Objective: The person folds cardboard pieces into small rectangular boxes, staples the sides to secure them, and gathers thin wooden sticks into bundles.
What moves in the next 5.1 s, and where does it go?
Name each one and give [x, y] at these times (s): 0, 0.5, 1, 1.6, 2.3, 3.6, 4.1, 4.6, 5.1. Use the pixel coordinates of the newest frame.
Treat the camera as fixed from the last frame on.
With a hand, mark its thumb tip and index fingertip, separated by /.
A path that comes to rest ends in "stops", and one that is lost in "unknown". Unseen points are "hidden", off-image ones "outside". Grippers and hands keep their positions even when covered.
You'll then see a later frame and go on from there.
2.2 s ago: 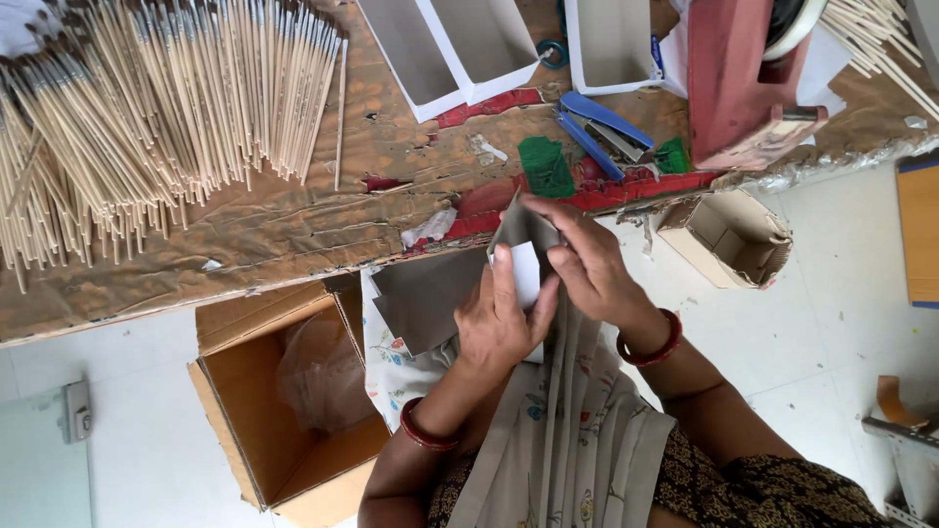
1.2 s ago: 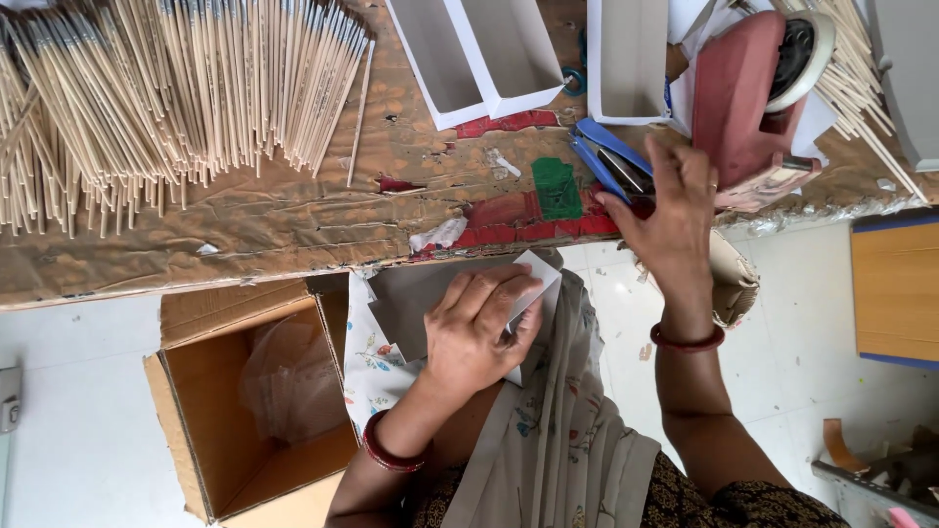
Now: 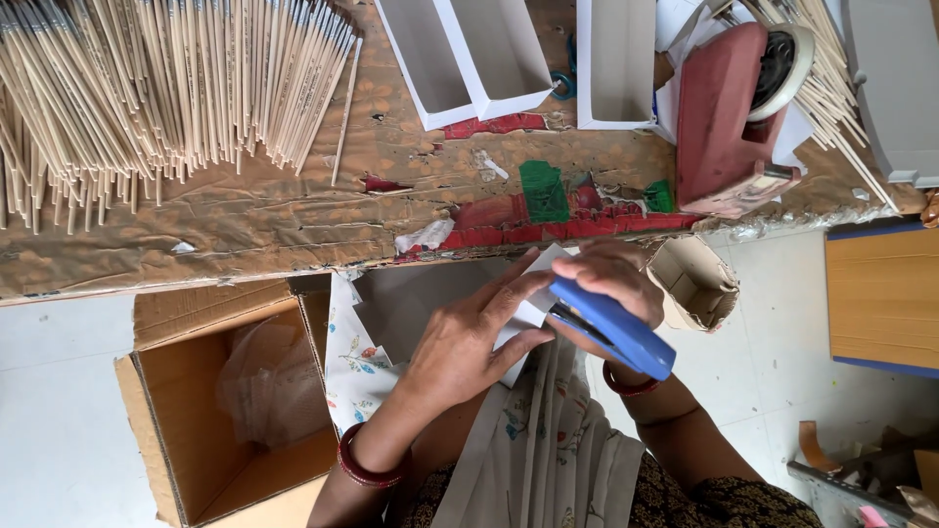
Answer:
blue stapler: [613, 329] [612, 178] [583, 169] [583, 169] [583, 169] [584, 290] [578, 321] [594, 170] [605, 162]
white cardboard box: [531, 301] [484, 308] [532, 266] [496, 293] [508, 285] [506, 295] [515, 297] [540, 67] [586, 60]
left hand: [547, 338]/[542, 270] [463, 299]/[444, 268] [510, 341]/[497, 297] [513, 317]/[501, 298] [506, 293]/[507, 275] [510, 334]/[507, 276] [524, 329]/[511, 268] [443, 185]/[399, 152] [410, 258]/[398, 250]
right hand: [539, 304]/[576, 276] [559, 235]/[595, 172] [564, 231]/[597, 181] [523, 282]/[521, 252] [533, 282]/[532, 264] [529, 281]/[547, 256] [518, 308]/[537, 286] [564, 233]/[570, 211] [453, 274]/[451, 253]

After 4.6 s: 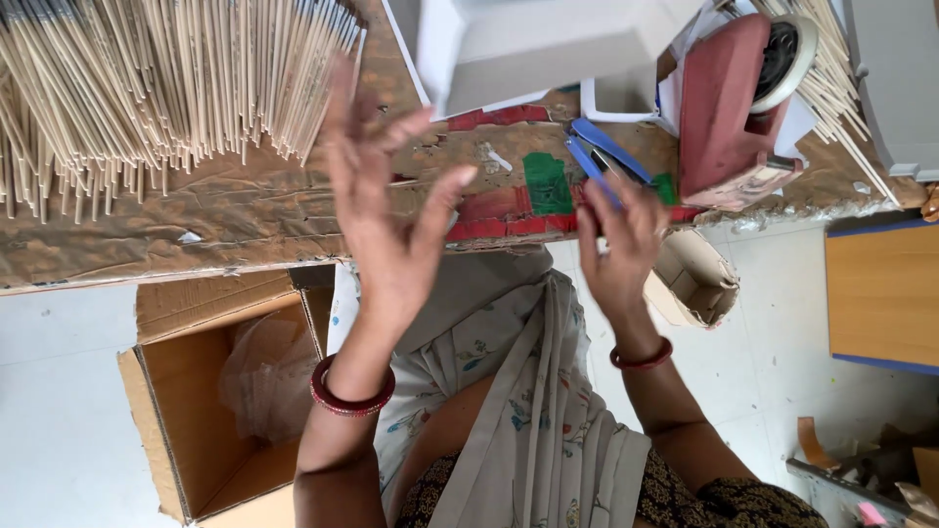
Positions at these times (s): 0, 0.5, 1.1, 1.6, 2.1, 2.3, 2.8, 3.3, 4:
blue stapler: [605, 158] [616, 151] [616, 151] [616, 151] [616, 151] [616, 151] [616, 151] [616, 151] [627, 124]
white cardboard box: [550, 51] [582, 46] stops
white cardboard box: hidden [450, 286] [490, 267] [622, 206] [550, 262] [556, 216] [508, 253] [517, 272] [524, 277]
left hand: [449, 169]/[405, 134] [418, 249]/[406, 241] [455, 240]/[457, 234] [629, 217]/[622, 166] [522, 232]/[511, 192] [547, 252]/[530, 218] [527, 269]/[473, 214] [533, 274]/[524, 253] [512, 267]/[523, 249]
right hand: [573, 224]/[580, 200] [461, 266]/[459, 244] [507, 273]/[513, 271] unknown

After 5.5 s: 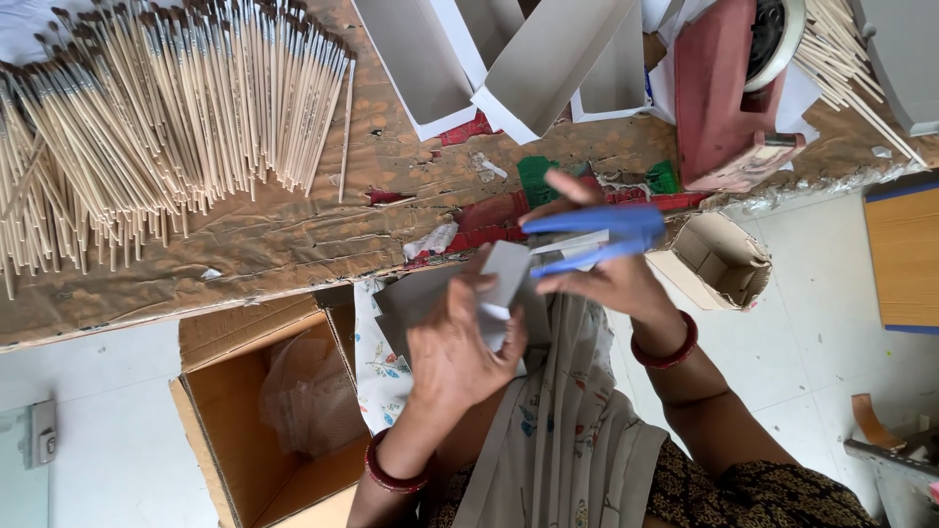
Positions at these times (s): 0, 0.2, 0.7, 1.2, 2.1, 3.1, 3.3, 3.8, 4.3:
blue stapler: [594, 238] [569, 167] [562, 169] [562, 169] [641, 190] [568, 320] [569, 322] [600, 141] outside
white cardboard box: [552, 62] [552, 62] [552, 62] [552, 62] [552, 62] [552, 62] [552, 62] [552, 62] [569, 25]
white cardboard box: [506, 293] [446, 304] [519, 282] [516, 290] [517, 294] [509, 313] [509, 317] [516, 308] [439, 269]
left hand: [509, 306]/[480, 255] [345, 310]/[313, 286] [528, 342]/[499, 288] [513, 302]/[505, 298] [510, 304]/[509, 288] [533, 333]/[510, 271] [537, 335]/[514, 265] [499, 355]/[503, 277] [377, 256]/[423, 210]
right hand: [540, 289]/[542, 184] [576, 208]/[606, 155] [536, 251]/[539, 217] [532, 280]/[524, 254] [613, 241]/[599, 186] [520, 309]/[540, 279] [520, 313]/[536, 289] [559, 174]/[589, 117] [514, 126]/[512, 110]

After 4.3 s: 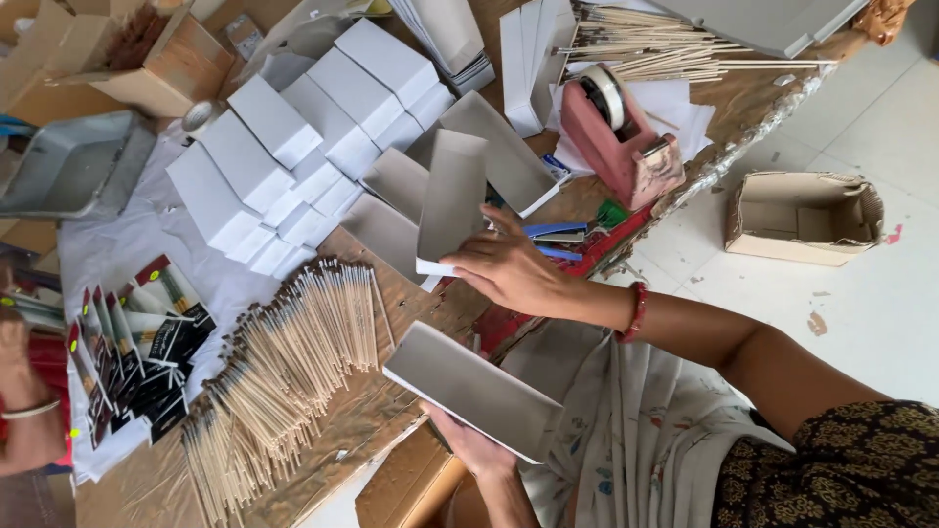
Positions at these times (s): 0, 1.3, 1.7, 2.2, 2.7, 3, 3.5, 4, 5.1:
white cardboard box: [452, 202] [409, 313] [458, 339] hidden hidden hidden hidden hidden hidden
white cardboard box: [472, 392] [401, 343] [419, 351] [392, 333] [406, 326] [391, 320] [397, 311] [358, 318] [373, 315]
white cardboard box: [384, 235] [400, 168] [349, 266] [394, 286] hidden hidden hidden hidden hidden
white cardboard box: [399, 182] [399, 182] [399, 182] [461, 169] [381, 257] [391, 270] hidden hidden hidden
white cardboard box: [503, 154] [503, 154] [503, 154] [503, 154] [503, 154] [506, 137] [368, 214] [363, 269] hidden
white cardboard box: [412, 169] [412, 169] [412, 169] [412, 169] [412, 169] [412, 169] [412, 169] [420, 130] [366, 239]
white cardboard box: [534, 62] [534, 62] [534, 62] [534, 62] [534, 62] [534, 62] [534, 62] [534, 62] [538, 28]
left hand: [419, 405]/[443, 353] [369, 339]/[381, 309] [367, 338]/[392, 301] [362, 324]/[377, 287] [376, 318]/[391, 288] [374, 321]/[384, 286] [379, 311]/[398, 275] [359, 329]/[370, 290] [377, 319]/[377, 279]
right hand: [458, 273]/[453, 264] [476, 213]/[451, 215] [441, 310]/[432, 318] [502, 234]/[484, 211] [447, 324]/[444, 328] [518, 202]/[495, 190] [434, 276]/[422, 278] [436, 147]/[429, 140] [486, 90]/[547, 21]

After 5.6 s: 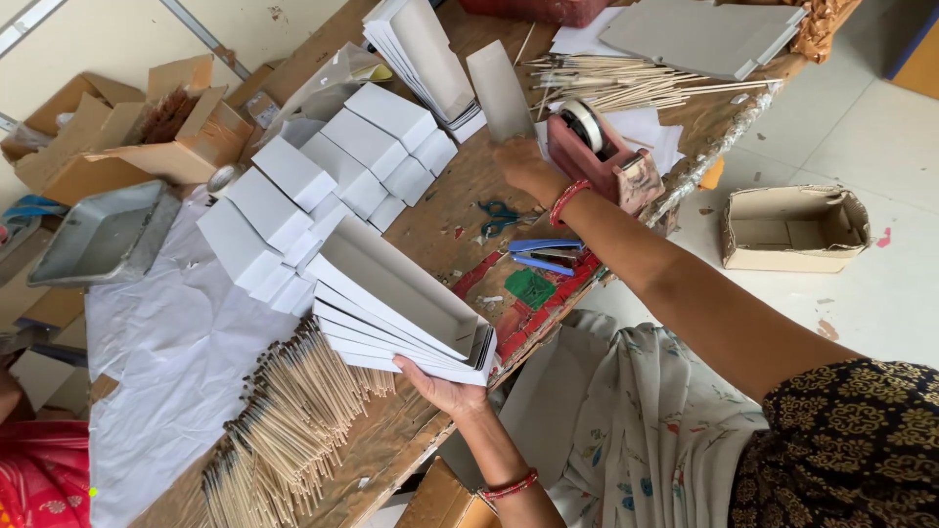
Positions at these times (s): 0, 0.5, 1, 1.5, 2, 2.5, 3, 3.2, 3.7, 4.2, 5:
white cardboard box: [403, 367] [414, 288] hidden hidden hidden hidden hidden hidden hidden hidden hidden
white cardboard box: [399, 289] [433, 197] hidden hidden hidden hidden hidden hidden hidden hidden hidden
white cardboard box: [500, 95] [481, 114] [481, 114] [481, 114] [481, 114] [481, 114] [481, 114] [481, 114] [481, 114] [481, 114] hidden
white cardboard box: hidden hidden hidden hidden [533, 449] [540, 458] [551, 470] [512, 470] [529, 378] [472, 425] [505, 404]
left hand: [399, 366]/[408, 329] [434, 360]/[415, 333] outside/[587, 503] outside outside [567, 437]/[560, 413] [515, 448]/[530, 453] [503, 454]/[520, 438] [507, 421]/[489, 410] unknown
right hand: [505, 156]/[493, 145] [483, 242]/[468, 223] unknown

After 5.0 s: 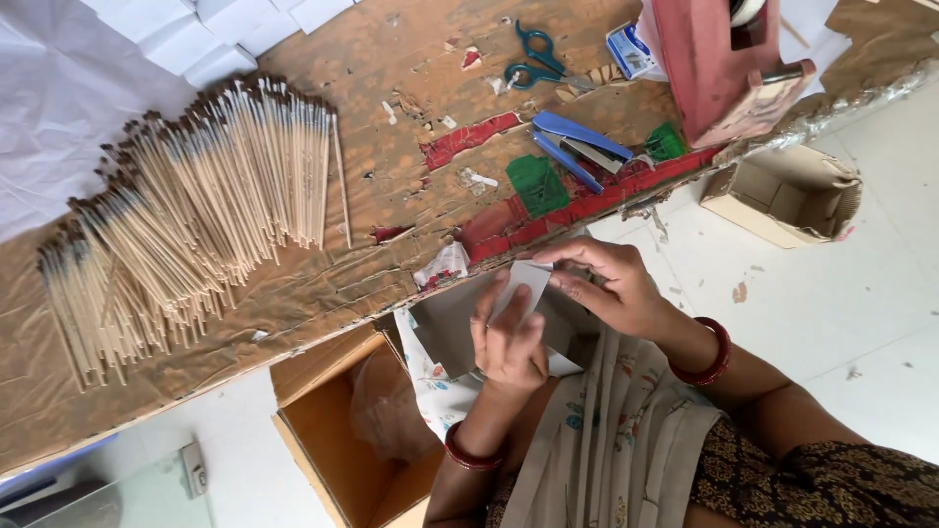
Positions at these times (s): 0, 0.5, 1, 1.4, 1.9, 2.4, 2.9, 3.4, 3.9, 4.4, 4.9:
blue stapler: [578, 148] [570, 163] [624, 310] [639, 298] [614, 329] [590, 141] [590, 143] [590, 143] [582, 141] [668, 201] [613, 300]
white cardboard box: [528, 305] [544, 314] [541, 299] [549, 307] [548, 305] [473, 323] [507, 291] [524, 304] stops
left hand: [536, 316]/[526, 306] [535, 309]/[537, 298] [541, 304]/[540, 292] [576, 338]/[544, 283] [571, 336]/[538, 283] [411, 327]/[390, 315] [559, 328]/[507, 287] [528, 308]/[514, 297] [526, 310]/[524, 300] [529, 311]/[525, 299] [546, 334]/[528, 298]
right hand: [555, 277]/[541, 252] [572, 193]/[594, 133] [568, 305]/[579, 277] [570, 289]/[592, 261] [551, 326]/[566, 300] [592, 175]/[619, 116] [542, 270]/[530, 226] [552, 282]/[542, 263] [589, 171]/[606, 124] [611, 233]/[612, 171] [559, 280]/[572, 259]

